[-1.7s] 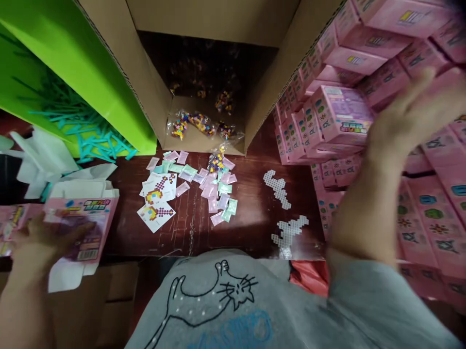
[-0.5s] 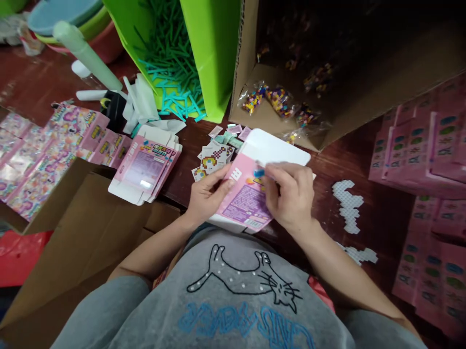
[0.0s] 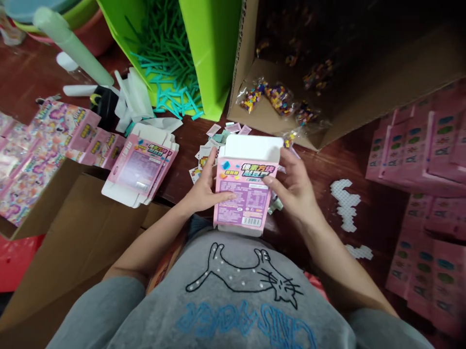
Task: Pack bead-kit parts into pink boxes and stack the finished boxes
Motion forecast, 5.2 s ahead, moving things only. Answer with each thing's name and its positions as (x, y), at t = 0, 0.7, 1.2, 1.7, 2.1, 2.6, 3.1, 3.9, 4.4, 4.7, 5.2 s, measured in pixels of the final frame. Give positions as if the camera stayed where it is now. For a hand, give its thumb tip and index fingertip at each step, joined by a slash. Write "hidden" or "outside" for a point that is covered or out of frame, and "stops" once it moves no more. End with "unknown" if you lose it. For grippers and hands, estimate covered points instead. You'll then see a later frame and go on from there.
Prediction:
pink bead-kit box: (244, 192) (247, 203) (215, 188) (200, 201) (205, 199) (205, 199) (205, 199) (205, 199) (205, 199) (205, 199) (216, 185)
white pegboard: (359, 252) (359, 252) (359, 252) (309, 222) (227, 128) (219, 148) (248, 124) (271, 114) (285, 86) (278, 87) (277, 158)
picture pattern card: (214, 153) (214, 153) (214, 153) (214, 153) (214, 153) (220, 146) (232, 157) (246, 156) (283, 105) (277, 111) (291, 129)
teal plastic tool: hidden hidden hidden hidden hidden hidden hidden (221, 128) (279, 81) (272, 87) (261, 153)
clear bag of colored beads: (278, 97) (278, 97) (278, 97) (278, 97) (278, 97) (278, 97) (278, 97) (278, 97) (279, 109) (279, 119) (280, 142)
left hand: (237, 198)/(230, 159) (240, 173)/(236, 171) (198, 172)/(185, 168) (172, 197)/(166, 196) (209, 160)/(200, 140) (214, 137)/(203, 148) (229, 146)/(228, 146) (218, 130)/(215, 130) (193, 196)/(217, 174) (192, 197)/(209, 191) (222, 205)/(228, 167)

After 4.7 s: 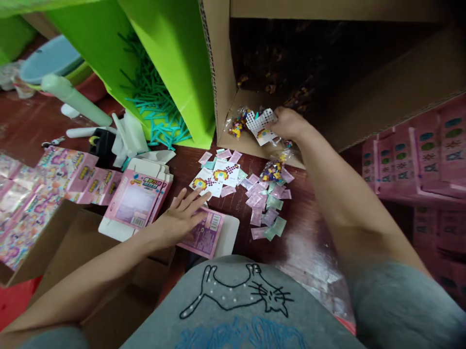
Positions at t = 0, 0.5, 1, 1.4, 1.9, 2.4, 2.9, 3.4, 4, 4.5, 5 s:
pink bead-kit box: (202, 231) (209, 217) (214, 242) (220, 252) (220, 252) (211, 253) (237, 253) (241, 234) (238, 235) (241, 225) (241, 245)
white pegboard: (260, 119) (246, 223) (300, 192) (323, 261) (298, 251) (254, 265) hidden hidden (249, 259) hidden hidden
picture pattern card: (265, 135) (279, 154) (303, 186) (297, 240) (274, 242) (255, 261) (299, 234) hidden hidden hidden hidden
teal plastic tool: (256, 115) (248, 187) (303, 158) hidden hidden hidden (255, 242) (254, 214) (252, 190) hidden hidden
clear bag of colored beads: (265, 149) (265, 176) (274, 194) (281, 208) (270, 212) hidden hidden hidden (234, 206) hidden hidden
left hand: (188, 227)/(205, 219) (218, 235)/(220, 197) (231, 251)/(225, 212) (262, 213)/(267, 209) (257, 242)/(257, 215) (217, 251)/(219, 220) (242, 246)/(239, 209) (245, 236)/(239, 199) (240, 233)/(227, 200) (237, 233)/(221, 198) (231, 255)/(206, 224)
right hand: (261, 129)/(268, 124) (264, 204)/(259, 184) (303, 182)/(304, 167) (308, 235)/(301, 220) (284, 239)/(277, 220) (252, 250)/(240, 233) (277, 247)/(254, 235) unknown

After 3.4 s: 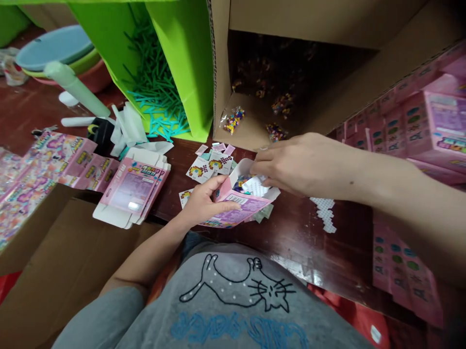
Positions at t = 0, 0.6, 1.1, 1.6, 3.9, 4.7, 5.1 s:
pink bead-kit box: (237, 202) (235, 199) (237, 190) (238, 206) hidden hidden hidden
pink bead-kit box: (131, 188) (131, 188) (131, 188) (131, 188) (136, 186) (218, 194) (241, 199)
white pegboard: (258, 188) (252, 181) hidden hidden hidden hidden hidden
teal plastic tool: (247, 184) (246, 167) hidden hidden hidden hidden hidden
left hand: (240, 207)/(234, 179) (236, 202)/(224, 178) (233, 202)/(219, 176) (228, 222)/(208, 192) (136, 176)/(110, 165) (214, 188)/(202, 168) (228, 194)/(226, 186)

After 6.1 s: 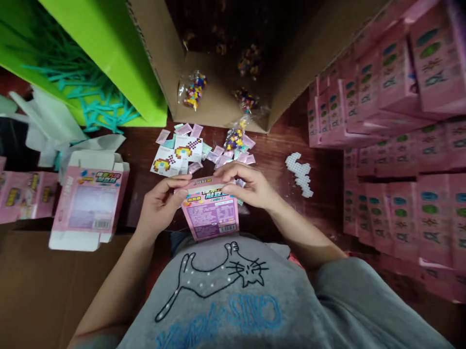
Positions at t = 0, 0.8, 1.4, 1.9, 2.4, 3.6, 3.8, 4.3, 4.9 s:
pink bead-kit box: (211, 210) (132, 228) (126, 225) (189, 207) (190, 205) (190, 205) (190, 205) (189, 210) (190, 218)
white pegboard: (299, 174) (299, 174) (299, 174) (299, 174) (299, 174) (299, 174) (299, 174) (305, 191) (223, 191)
picture pattern card: (146, 208) (146, 208) (152, 196) (224, 146) (209, 193) (273, 197) (304, 186) (293, 177) (224, 202)
clear bag of colored beads: (235, 135) (235, 135) (235, 135) (232, 128) (205, 162) (242, 177) (271, 163) (281, 162) hidden
left hand: (186, 189)/(187, 186) (71, 256)/(65, 254) (81, 236)/(72, 238) (161, 215)/(151, 204) (221, 170)/(216, 165) (245, 174)/(242, 182) (237, 202)/(238, 172) (194, 207)/(200, 175) (198, 210)/(193, 184)
right hand: (220, 190)/(222, 185) (180, 198)/(166, 194) (168, 197)/(163, 185) (225, 140)/(236, 139) (222, 175)/(225, 164) (256, 204)/(250, 194) (287, 189)/(280, 183) (282, 177)/(293, 163) (224, 201)/(215, 187)

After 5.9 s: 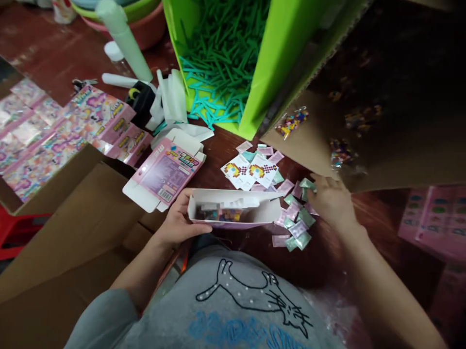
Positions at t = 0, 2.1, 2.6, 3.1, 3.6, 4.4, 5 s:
pink bead-kit box: (234, 209) (304, 240) (297, 236) (303, 247) (307, 251) (331, 259) (296, 262)
teal plastic tool: hidden outside (300, 243) (340, 256) (327, 251) (316, 252) hidden
small green sachet: (308, 186) outside (345, 253) hidden hidden hidden hidden
left hand: (211, 230)/(202, 199) (273, 250)/(288, 223) (282, 258)/(278, 212) (293, 266)/(294, 220) (287, 266)/(287, 221) (288, 275)/(287, 223) (278, 230)/(277, 219)
right hand: (310, 186)/(305, 178) outside (338, 250)/(326, 240) (338, 264)/(335, 252) (344, 269)/(349, 254) unknown

